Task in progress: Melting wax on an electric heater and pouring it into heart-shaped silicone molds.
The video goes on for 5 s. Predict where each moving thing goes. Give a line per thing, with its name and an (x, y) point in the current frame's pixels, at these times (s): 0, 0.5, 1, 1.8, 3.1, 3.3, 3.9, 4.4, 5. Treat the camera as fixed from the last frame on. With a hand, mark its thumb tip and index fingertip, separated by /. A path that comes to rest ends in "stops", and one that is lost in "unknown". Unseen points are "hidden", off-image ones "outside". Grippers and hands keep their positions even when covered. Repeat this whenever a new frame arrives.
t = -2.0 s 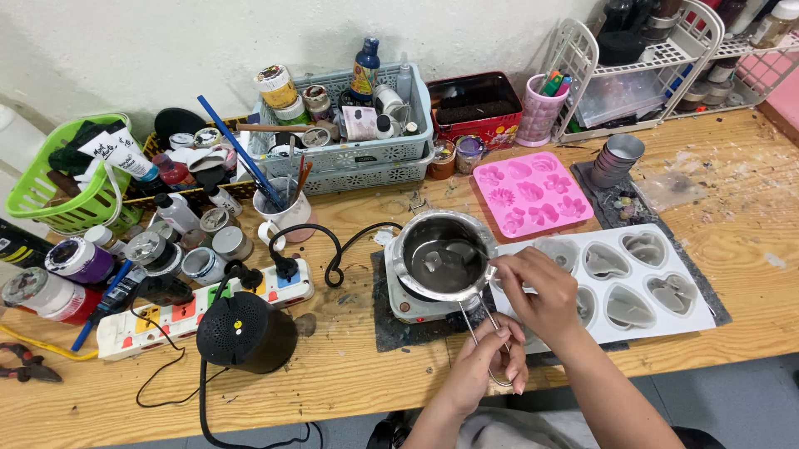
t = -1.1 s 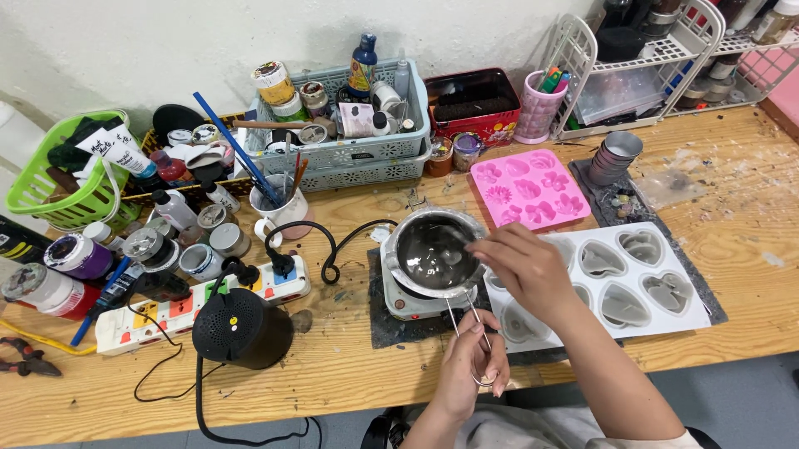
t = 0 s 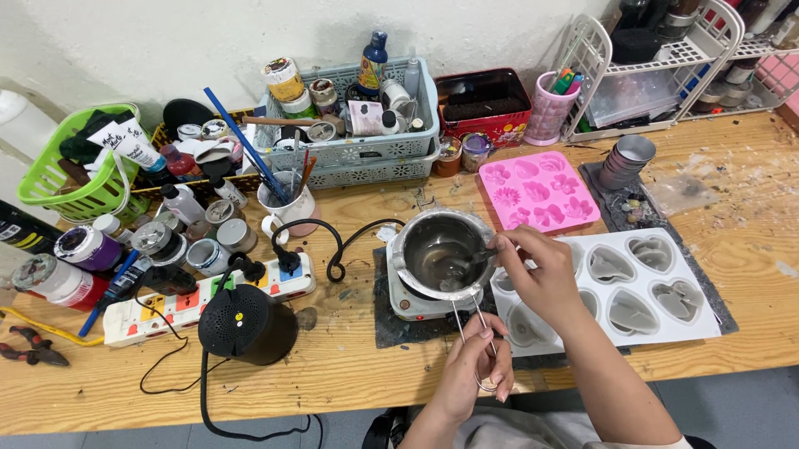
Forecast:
metal spoon: (484, 256) (480, 234) (486, 259) (478, 240) (485, 260) (481, 264) (488, 264) (491, 253) (481, 244)
right hand: (500, 241)/(494, 240) (513, 241)/(506, 235) (510, 244)/(499, 246) (506, 265)/(507, 254) (501, 256)/(498, 252) (504, 263)/(499, 257) (510, 251)/(501, 251) (509, 256)/(505, 246) (501, 260)/(492, 246)

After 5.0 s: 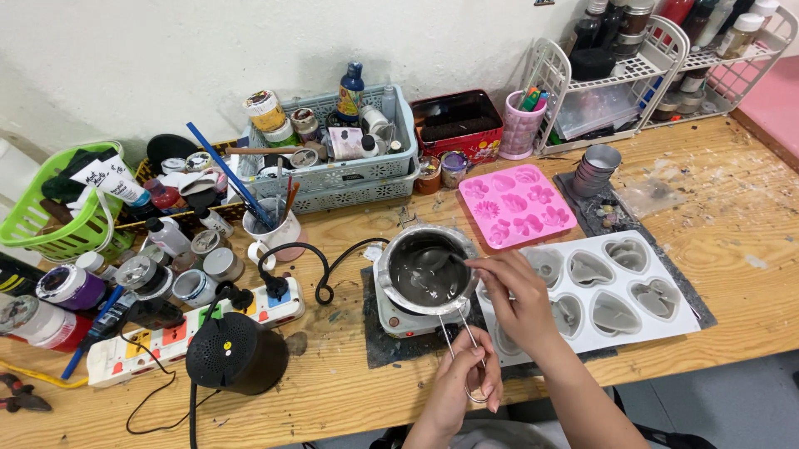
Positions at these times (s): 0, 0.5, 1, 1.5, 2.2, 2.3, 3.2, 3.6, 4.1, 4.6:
metal spoon: (461, 259) (467, 278) (470, 279) (466, 260) (457, 260) (464, 269) (470, 257) (462, 261) (472, 270) (463, 254)
right hand: (482, 274)/(472, 261) (483, 274)/(475, 270) (485, 277)/(477, 270) (492, 278)/(483, 263) (486, 289)/(472, 268) (482, 283)/(475, 271) (500, 266)/(493, 257) (479, 283)/(472, 270) (493, 262)/(483, 259) (490, 275)/(482, 263)

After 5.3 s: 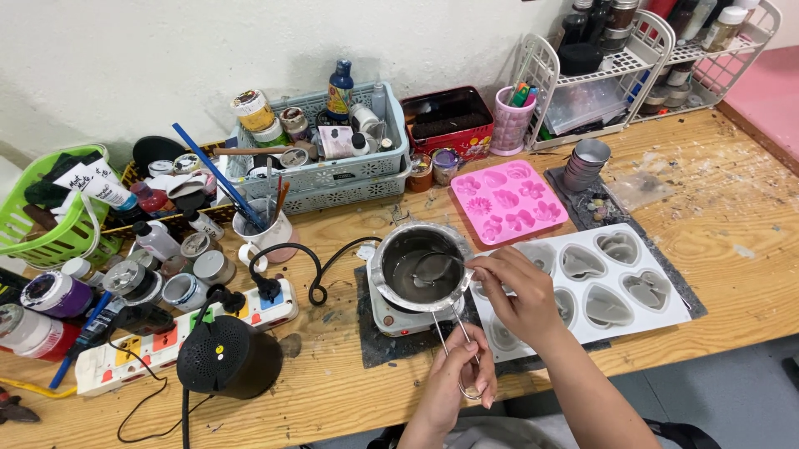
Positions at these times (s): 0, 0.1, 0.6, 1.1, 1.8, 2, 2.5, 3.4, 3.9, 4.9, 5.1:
right hand: (478, 269)/(472, 261) (477, 268)/(471, 261) (474, 273)/(468, 263) (485, 254)/(477, 249) (480, 260)/(473, 253) (483, 254)/(472, 253) (488, 266)/(479, 260) (491, 254)/(479, 251) (480, 265)/(475, 257) (487, 269)/(476, 261) (500, 278)/(484, 266)

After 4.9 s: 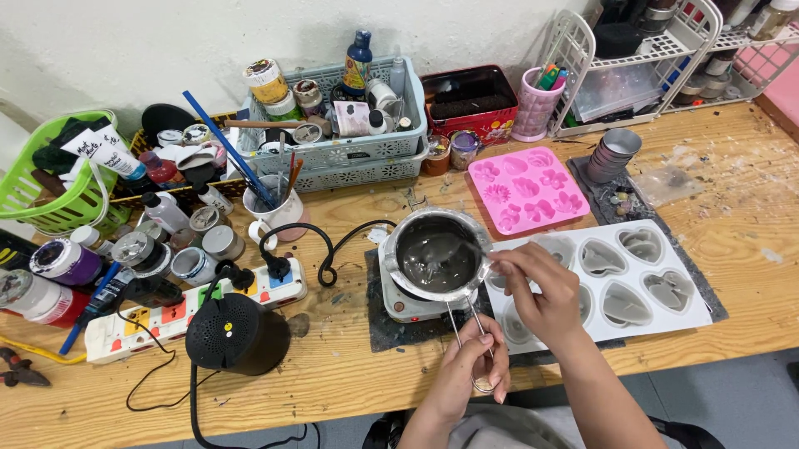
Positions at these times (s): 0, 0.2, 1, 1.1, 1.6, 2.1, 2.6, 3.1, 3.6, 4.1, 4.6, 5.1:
metal spoon: (481, 253) (477, 246) (469, 241) (468, 243) (469, 247) (459, 251) (457, 253) (460, 250) (455, 248) (455, 242) (461, 233) (466, 241)
right hand: (505, 261)/(494, 252) (518, 270)/(503, 258) (498, 263)/(487, 253) (497, 276)/(488, 261) (495, 280)/(488, 264) (480, 278)/(476, 263) (476, 279)/(472, 264) (481, 274)/(474, 259) (478, 277)/(470, 260) (474, 266)/(467, 254) (471, 245)/(470, 237) (483, 265)/(478, 253)

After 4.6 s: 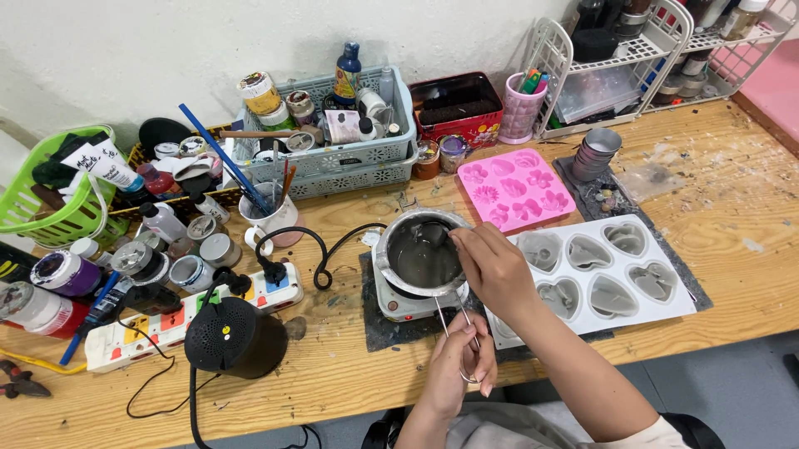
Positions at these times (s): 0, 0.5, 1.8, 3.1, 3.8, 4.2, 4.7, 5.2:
metal spoon: (447, 231) (451, 238) (442, 243) (457, 236) (463, 236) (464, 257) (458, 261) (469, 244)
right hand: (457, 242)/(456, 234) (469, 261)/(464, 248) (468, 271)/(457, 257) (477, 254)/(472, 242) (488, 238)/(480, 231) (477, 261)/(474, 256) (496, 242)/(486, 244) (498, 240)/(493, 235)

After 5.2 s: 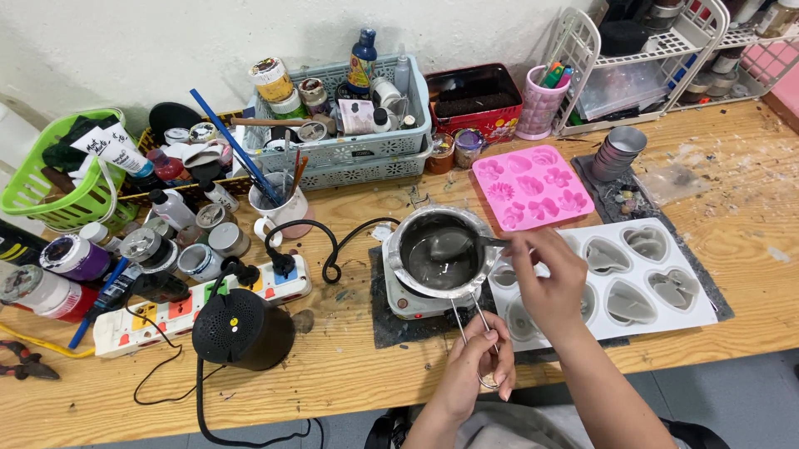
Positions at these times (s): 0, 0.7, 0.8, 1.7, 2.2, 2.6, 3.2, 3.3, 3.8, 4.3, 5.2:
metal spoon: (484, 242) (469, 261) (468, 261) (473, 284) (473, 293) (472, 293) (472, 294) (472, 294) (472, 299) (482, 268) (670, 194)
right hand: (515, 238)/(510, 233) (508, 250)/(498, 250) (512, 247)/(502, 246) (513, 308)/(510, 304) (508, 328)/(510, 322) (508, 335)/(507, 328) (511, 337)/(509, 331) (511, 339)/(509, 331) (515, 332)/(516, 331) (543, 260)/(531, 259) (712, 210)/(702, 207)

